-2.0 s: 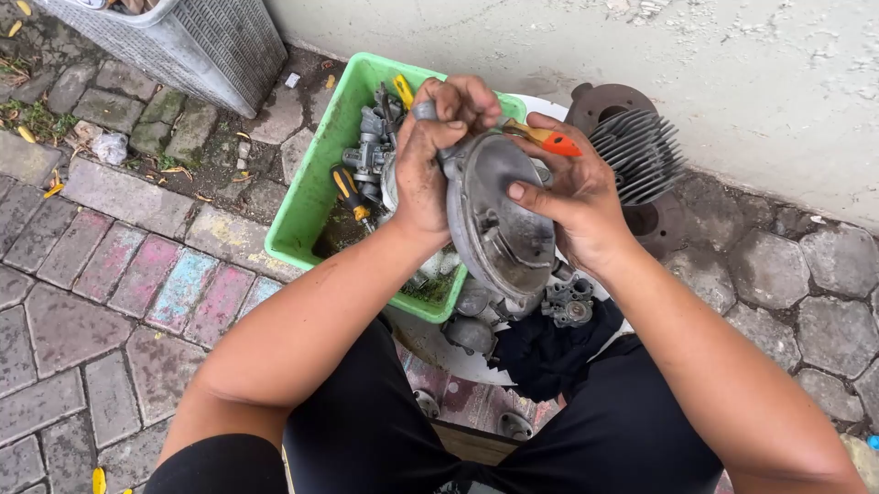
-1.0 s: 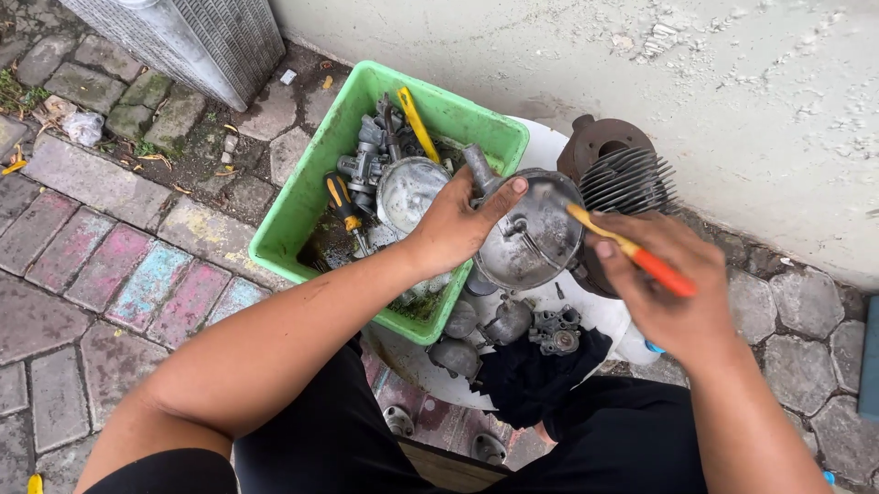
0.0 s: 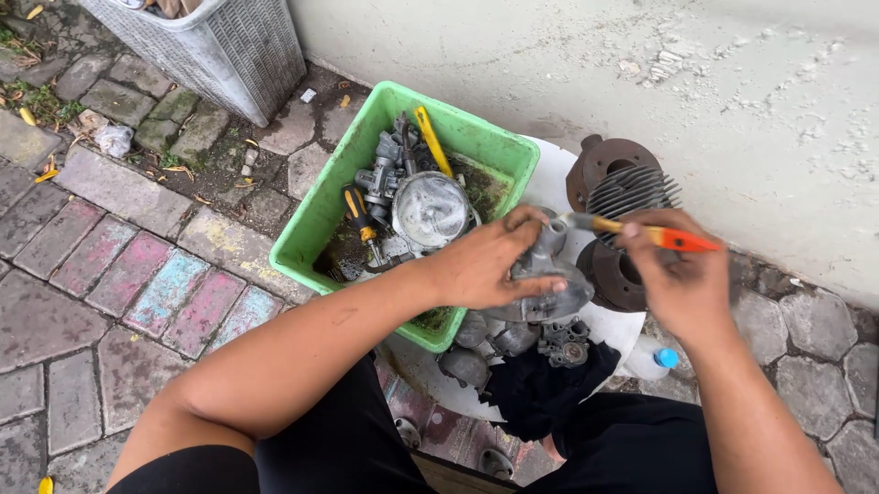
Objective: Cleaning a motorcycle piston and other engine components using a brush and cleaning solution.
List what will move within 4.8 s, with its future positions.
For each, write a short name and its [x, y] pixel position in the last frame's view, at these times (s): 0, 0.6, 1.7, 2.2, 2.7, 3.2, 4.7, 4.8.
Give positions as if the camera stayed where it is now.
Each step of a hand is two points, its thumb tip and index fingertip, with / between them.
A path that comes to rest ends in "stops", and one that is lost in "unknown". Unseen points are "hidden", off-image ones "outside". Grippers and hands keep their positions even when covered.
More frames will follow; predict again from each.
round metal engine cover with a tube: [545, 281] [622, 354] [606, 276] [501, 181] [448, 139] [456, 139] [466, 142] [464, 143]
paintbrush with orange-tipped handle: [643, 233] [618, 234] [541, 188] [402, 111] [346, 77] [366, 75] [379, 82] [378, 83]
plastic soap bottle with blue cap: [647, 360] [647, 360] [835, 354] outside [852, 249] [671, 268] [552, 295] [590, 284]
left hand: [561, 290]/[547, 255] [633, 314]/[604, 310] [589, 230]/[571, 252] [469, 147]/[470, 154] [407, 94]/[412, 119] [420, 100]/[435, 115] stops
right hand: [626, 230]/[623, 230] [699, 336]/[710, 314] [829, 346]/outside outside [736, 240]/[849, 184] [625, 302]/[718, 216] [539, 307]/[582, 234] [553, 306]/[602, 227]

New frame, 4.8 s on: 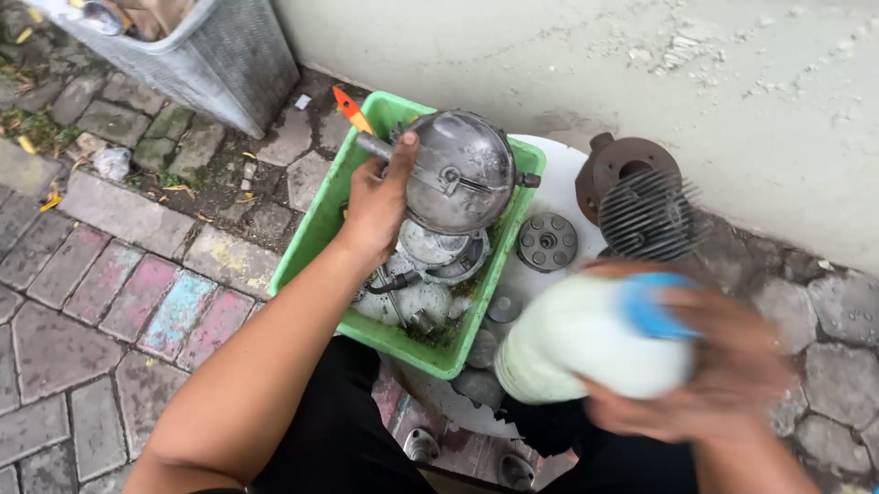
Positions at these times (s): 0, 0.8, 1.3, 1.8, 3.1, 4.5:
round metal engine cover with a tube: [453, 173] [431, 172] [463, 228] [502, 264] [483, 252] [485, 268]
paintbrush with orange-tipped handle: [356, 115] [328, 121] [375, 169] [425, 183] [413, 159] [432, 169]
plastic soap bottle with blue cap: [593, 336] [563, 368] [742, 268] [807, 194] [626, 320] [623, 320]
left hand: [407, 130]/[425, 142] [386, 139]/[404, 144] [424, 189]/[437, 210] [475, 218]/[451, 246] [469, 210]/[448, 229] [477, 227]/[465, 225]
right hand: [554, 352]/[605, 276] [638, 362]/[693, 303] [874, 295]/outside outside [621, 344]/[647, 254] [588, 342]/[623, 289]

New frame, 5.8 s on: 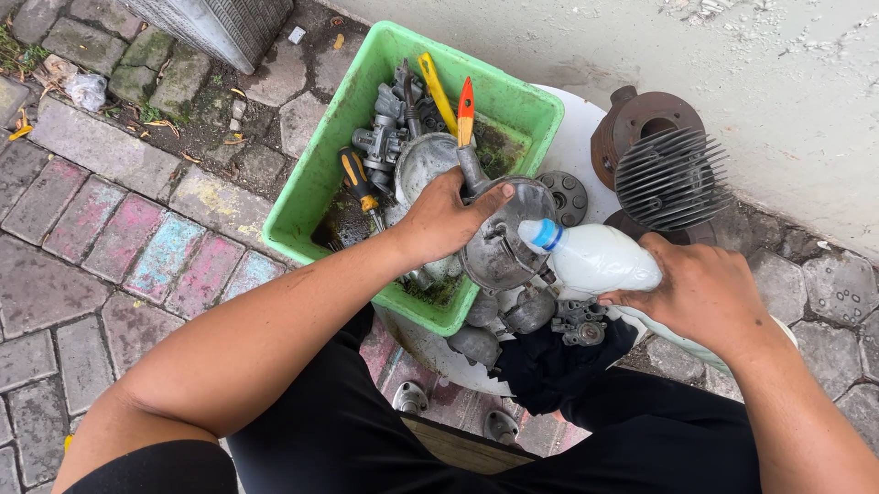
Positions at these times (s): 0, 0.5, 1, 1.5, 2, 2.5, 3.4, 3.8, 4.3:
round metal engine cover with a tube: [508, 235] [508, 242] [509, 249] [510, 253] [509, 255] [506, 256] [526, 231] [521, 251] [503, 314]
paintbrush with orange-tipped handle: [466, 118] [472, 126] [478, 133] [480, 135] [482, 136] [481, 135] [481, 109] [477, 110] [448, 172]
plastic soap bottle with blue cap: [652, 285] [660, 284] [661, 286] [650, 290] [656, 284] [659, 283] [672, 290] [685, 266] [767, 318]
left hand: [507, 186]/[495, 188] [513, 192]/[496, 200] [517, 200]/[500, 204] [518, 203]/[504, 199] [521, 206]/[500, 207] [518, 208]/[497, 208] [527, 184]/[500, 192] [524, 191]/[530, 198] [503, 247]/[479, 260]
right hand: [605, 308]/[644, 250] [605, 304]/[645, 246] [602, 305]/[645, 254] [593, 309]/[634, 262] [595, 302]/[635, 252] [597, 300]/[634, 249] [592, 306]/[623, 262] [671, 287]/[717, 255] [737, 348]/[808, 284]

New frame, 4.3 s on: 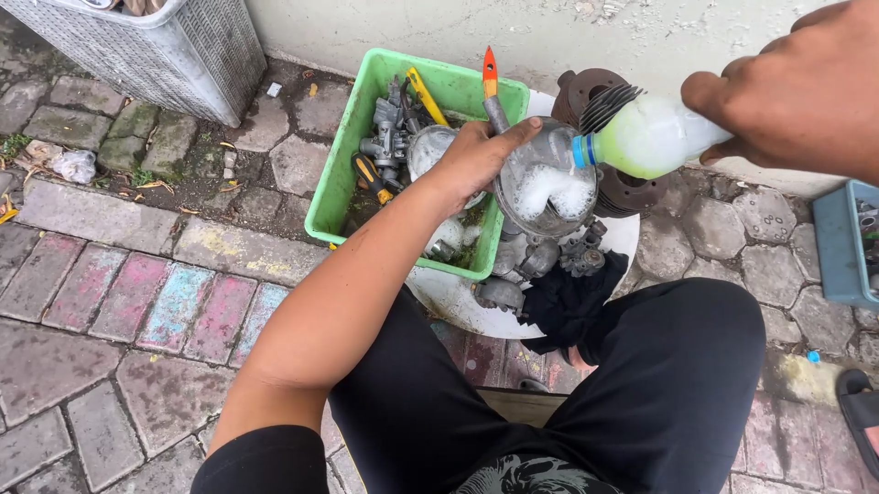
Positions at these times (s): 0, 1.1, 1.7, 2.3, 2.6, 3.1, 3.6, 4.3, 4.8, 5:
round metal engine cover with a tube: [545, 178] [578, 166] [591, 162] [579, 170] [571, 172] [564, 171] [573, 173] [571, 170] [566, 162] [587, 165]
paintbrush with orange-tipped handle: [490, 80] [521, 73] [537, 67] [525, 75] [518, 77] [510, 79] [518, 69] [488, 75] [486, 67] [522, 77]
plastic soap bottle with blue cap: [714, 121] [704, 43] [695, 22] [674, 31] [669, 31] [665, 31] [675, 25] outside [719, 53] [761, 104]
left hand: [539, 119]/[518, 148] [547, 127]/[546, 147] [563, 127]/[565, 138] [555, 137]/[555, 142] [546, 139]/[548, 147] [541, 143]/[541, 147] [553, 133]/[548, 145] [539, 125]/[546, 133] [536, 130]/[528, 136] [553, 148]/[544, 151]
right hand: [703, 148]/[730, 90] [667, 88]/[691, 61] [668, 81]/[676, 77] [647, 87]/[661, 88] [645, 79]/[660, 87] [645, 72]/[654, 83] [654, 85]/[688, 95] [648, 76]/[690, 85] [688, 116]/[708, 104] [732, 161]/[728, 123]

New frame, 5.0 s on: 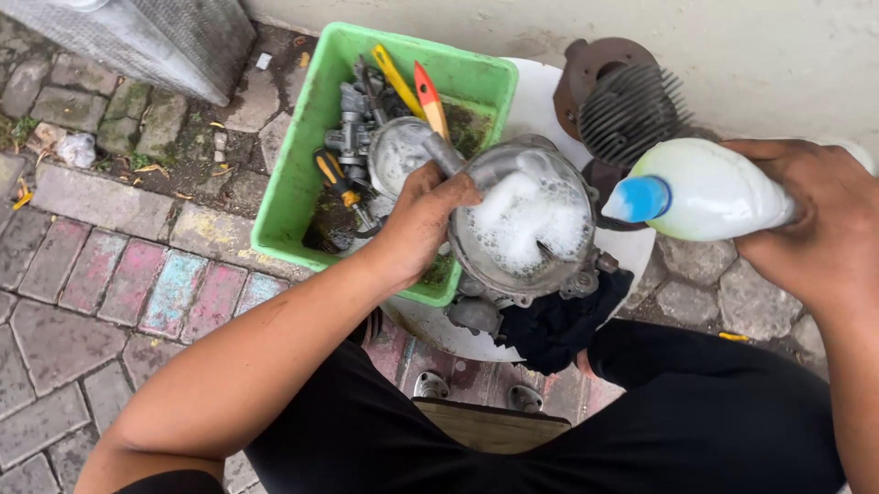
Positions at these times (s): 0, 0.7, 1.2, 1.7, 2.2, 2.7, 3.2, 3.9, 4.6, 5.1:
round metal engine cover with a tube: [522, 220] [582, 190] [588, 226] [563, 295] [500, 212] [506, 213] [501, 217] [497, 210] stops
paintbrush with orange-tipped handle: [431, 103] [495, 102] [514, 107] [542, 135] [581, 209] [565, 230] [561, 207] [574, 221] [543, 242] [529, 237]
plastic soap bottle with blue cap: [742, 185] [702, 247] [676, 235] stops
left hand: [478, 196]/[465, 200] [531, 189]/[532, 170] [543, 204]/[535, 201] [524, 245]/[519, 240] [465, 155]/[451, 158] [475, 165]/[471, 159] [472, 166]/[467, 157] [472, 164]/[466, 157] [468, 165]/[461, 153] [468, 167]/[456, 164]
right hand: [737, 207]/[735, 156] [666, 258]/[708, 249] [784, 234]/[812, 222] [534, 118]/[535, 154] [554, 208]/[557, 216] [545, 224]/[551, 226] [538, 218]/[541, 216] [554, 211]/[557, 228] [521, 249]/[518, 241] [520, 253]/[509, 241]

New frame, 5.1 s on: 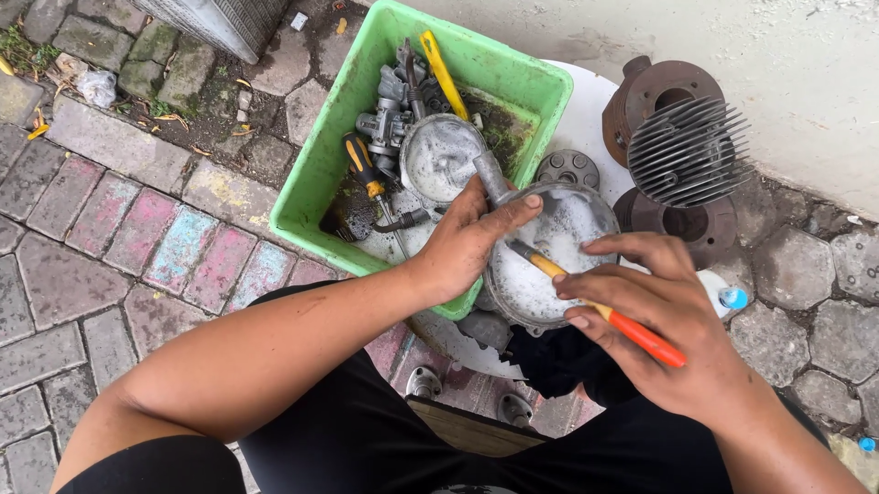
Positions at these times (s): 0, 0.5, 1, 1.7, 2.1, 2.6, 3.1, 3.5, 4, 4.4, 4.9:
round metal engine cover with a tube: [551, 255] [548, 259] [545, 249] [546, 260] [550, 275] [550, 278] [551, 264] [568, 248] [566, 247] [552, 230] [542, 223]
paintbrush with orange-tipped handle: [593, 301] [625, 288] [654, 278] [644, 289] [632, 300] [616, 311] [646, 310] [643, 304] [623, 294] [663, 260] [653, 278]
left hand: [533, 205]/[517, 195] [535, 206]/[514, 202] [530, 200]/[514, 190] [528, 207]/[508, 199] [536, 218]/[533, 212] [537, 221]/[532, 209] [528, 206]/[519, 199] [544, 192]/[530, 184] [540, 189]/[529, 180] [531, 176]/[494, 177] [523, 176]/[514, 155]
right hand: [580, 316]/[570, 299] [597, 288]/[594, 274] [631, 272]/[627, 277] [620, 289]/[605, 288] [608, 306]/[592, 285] [594, 314]/[582, 293] [620, 318]/[597, 304] [621, 308]/[604, 279] [608, 311]/[590, 277] [644, 272]/[634, 257] [625, 272]/[620, 257]

